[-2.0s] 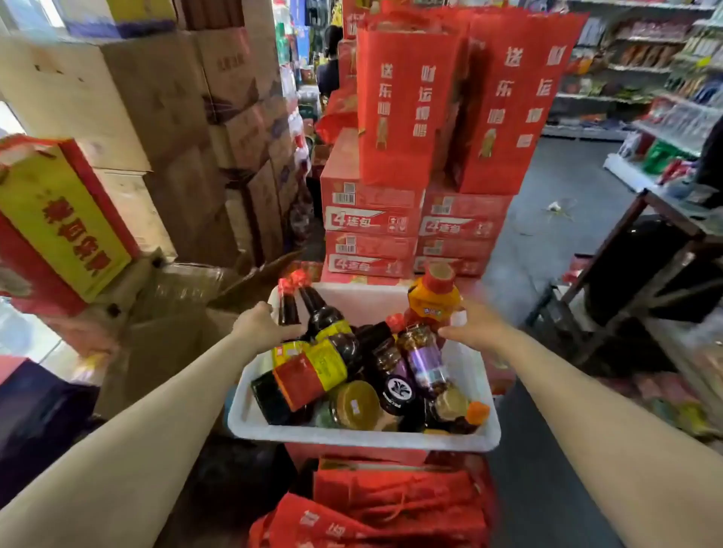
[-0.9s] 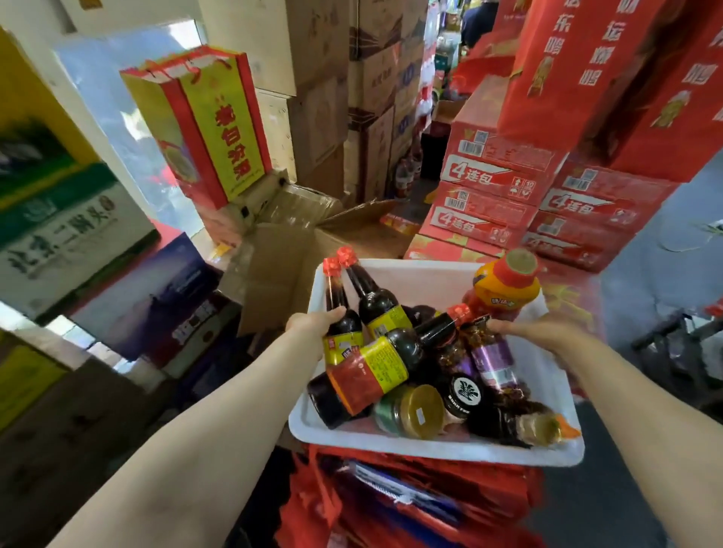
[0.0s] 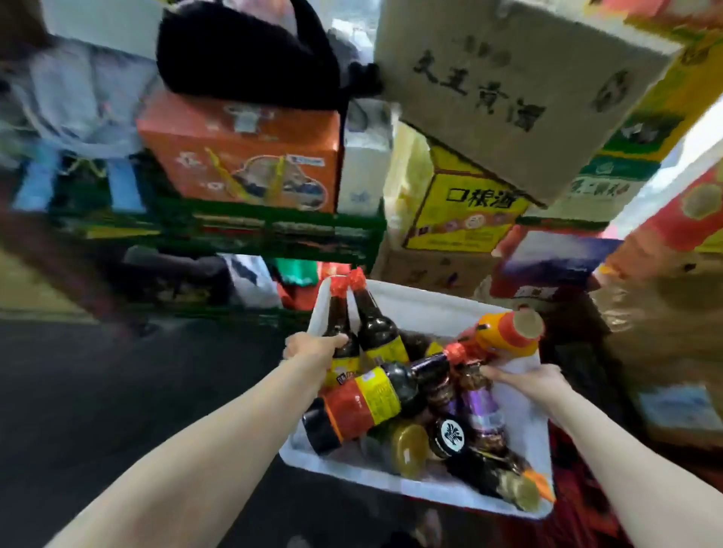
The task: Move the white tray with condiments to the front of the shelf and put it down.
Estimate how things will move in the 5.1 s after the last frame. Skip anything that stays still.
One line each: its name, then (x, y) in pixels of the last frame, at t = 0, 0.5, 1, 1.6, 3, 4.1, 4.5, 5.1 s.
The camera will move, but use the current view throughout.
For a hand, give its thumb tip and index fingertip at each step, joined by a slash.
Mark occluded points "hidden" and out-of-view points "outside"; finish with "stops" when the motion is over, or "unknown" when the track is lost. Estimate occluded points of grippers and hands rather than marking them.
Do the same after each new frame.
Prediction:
white tray of assorted condiments: (420, 395) (164, 385) outside outside outside hidden hidden hidden
left hand: (346, 338)/(314, 355) (53, 401)/(30, 461) outside outside outside unknown
right hand: (487, 364)/(532, 369) (187, 323)/(220, 309) outside/(14, 268) outside outside unknown

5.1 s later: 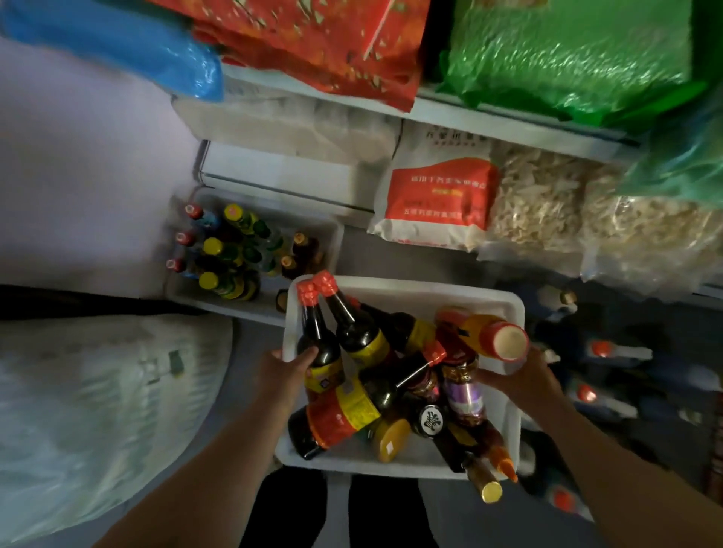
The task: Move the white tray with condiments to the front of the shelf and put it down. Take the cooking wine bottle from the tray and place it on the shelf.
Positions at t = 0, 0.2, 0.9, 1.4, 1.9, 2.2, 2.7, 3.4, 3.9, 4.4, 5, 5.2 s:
white tray of assorted condiments: (401, 379) (409, 358) (410, 314) (408, 312) (389, 315) (389, 315) (389, 315) (389, 315) (389, 315) (389, 315) hidden hidden
cooking wine bottle with blue-striped label: (285, 301) (285, 301) (285, 301) (285, 301) (285, 301) (285, 301) (294, 300) (295, 298) (259, 304) hidden hidden hidden
left hand: (316, 350)/(299, 357) (337, 327)/(323, 340) (353, 295)/(342, 301) (364, 290)/(340, 293) (350, 316)/(336, 312) (291, 331)/(279, 329) (294, 310)/(289, 283) (293, 297)/(294, 280) (250, 251)/(253, 242) unknown
right hand: (473, 379)/(501, 352) (467, 356)/(494, 341) (453, 312)/(481, 306) (460, 313)/(476, 306) (443, 317)/(452, 321) (359, 313)/(367, 307) (294, 310)/(306, 290) (290, 311)/(296, 287) (250, 318)/(260, 290) unknown

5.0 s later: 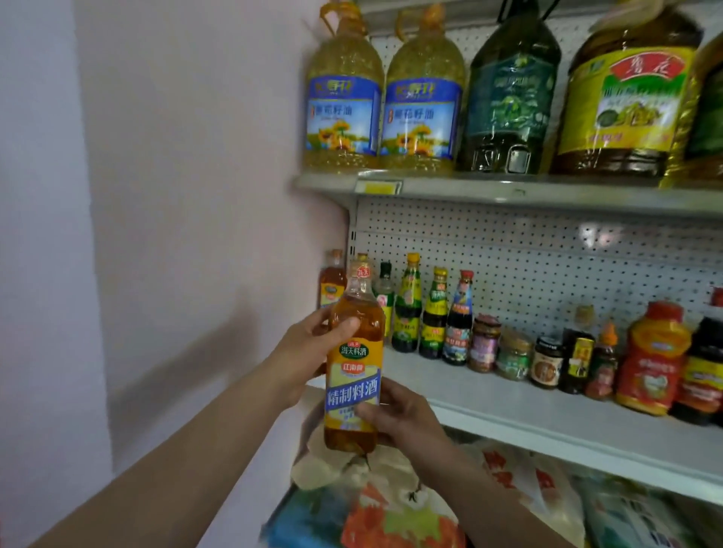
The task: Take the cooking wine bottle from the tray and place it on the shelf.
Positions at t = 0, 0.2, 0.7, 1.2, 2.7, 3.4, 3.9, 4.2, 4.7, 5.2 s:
cooking wine bottle with blue-striped label: (355, 364) (331, 324) (316, 313) (316, 312) (327, 298) (330, 296) stops
left hand: (359, 322)/(352, 310) (334, 289)/(330, 274) (317, 288)/(318, 275) (324, 282)/(322, 274) (332, 272)/(331, 263) (335, 273)/(334, 264) (338, 273)/(338, 265) (340, 273)/(340, 263) (339, 272)/(338, 265) (320, 321)/(311, 317)
right hand: (359, 406)/(358, 380) (333, 357)/(335, 340) (317, 343)/(324, 328) (316, 343)/(322, 326) (326, 324)/(339, 327) (330, 320)/(340, 328) (331, 317)/(340, 328) (334, 316)/(343, 332) (335, 315)/(343, 333) (335, 340)/(350, 338)

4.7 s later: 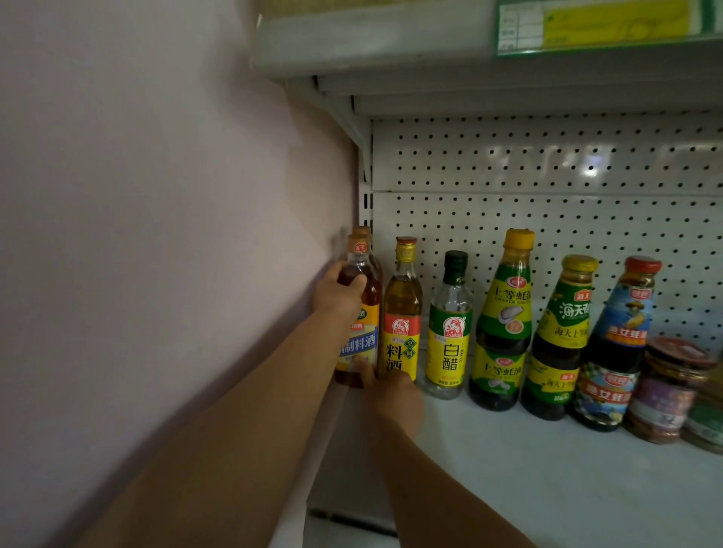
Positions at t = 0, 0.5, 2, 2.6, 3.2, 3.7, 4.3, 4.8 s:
left hand: (359, 277)/(354, 262) (350, 403)/(326, 388) outside outside outside outside outside (537, 371)/(536, 378)
right hand: (363, 358)/(378, 383) (386, 435)/(409, 415) outside outside outside outside outside outside

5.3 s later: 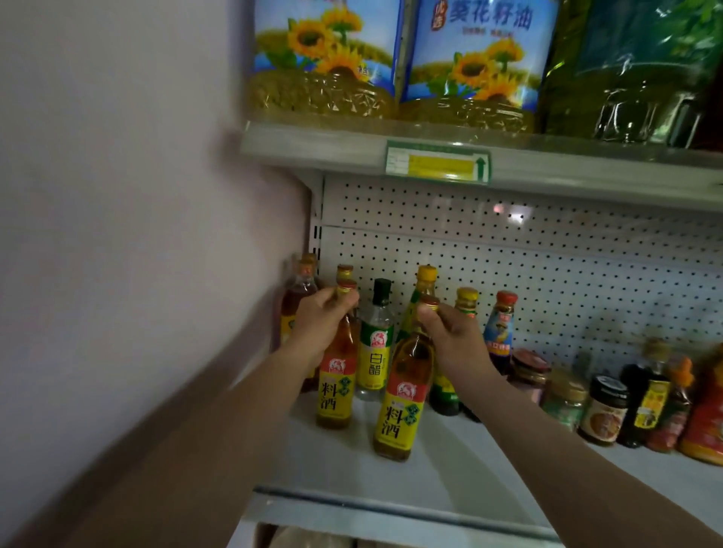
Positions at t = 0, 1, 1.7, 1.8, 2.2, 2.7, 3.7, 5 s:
cooking wine bottle with yellow-red label: (338, 364) (343, 355) (351, 293) stops
cooking wine bottle with yellow-red label: (408, 386) (378, 381) (335, 366) (333, 366) (332, 367) (329, 364) (335, 349) (335, 341)
left hand: (359, 290)/(357, 291) (332, 375)/(328, 361) unknown
right hand: (422, 307)/(415, 321) (374, 415)/(379, 389) (330, 419)/(347, 393) (327, 417)/(346, 392) (326, 416)/(345, 392) (323, 409)/(344, 388) (334, 386)/(350, 392) (349, 397)/(369, 395)

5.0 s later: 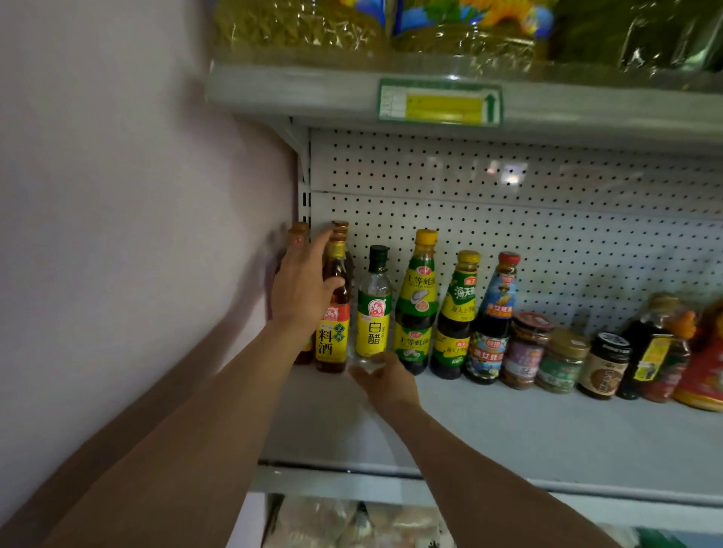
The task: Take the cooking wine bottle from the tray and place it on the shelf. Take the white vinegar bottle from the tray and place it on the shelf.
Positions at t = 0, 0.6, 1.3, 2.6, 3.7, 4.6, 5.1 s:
clear white vinegar bottle with green cap: hidden hidden outside outside outside outside (433, 467)
clear white vinegar bottle with green cap: hidden hidden outside outside outside outside (637, 518)
left hand: (342, 282)/(330, 231) outside outside outside outside outside (443, 317)/(418, 314)
right hand: (349, 367)/(370, 364) outside/(424, 530) outside outside outside outside (593, 338)/(570, 355)

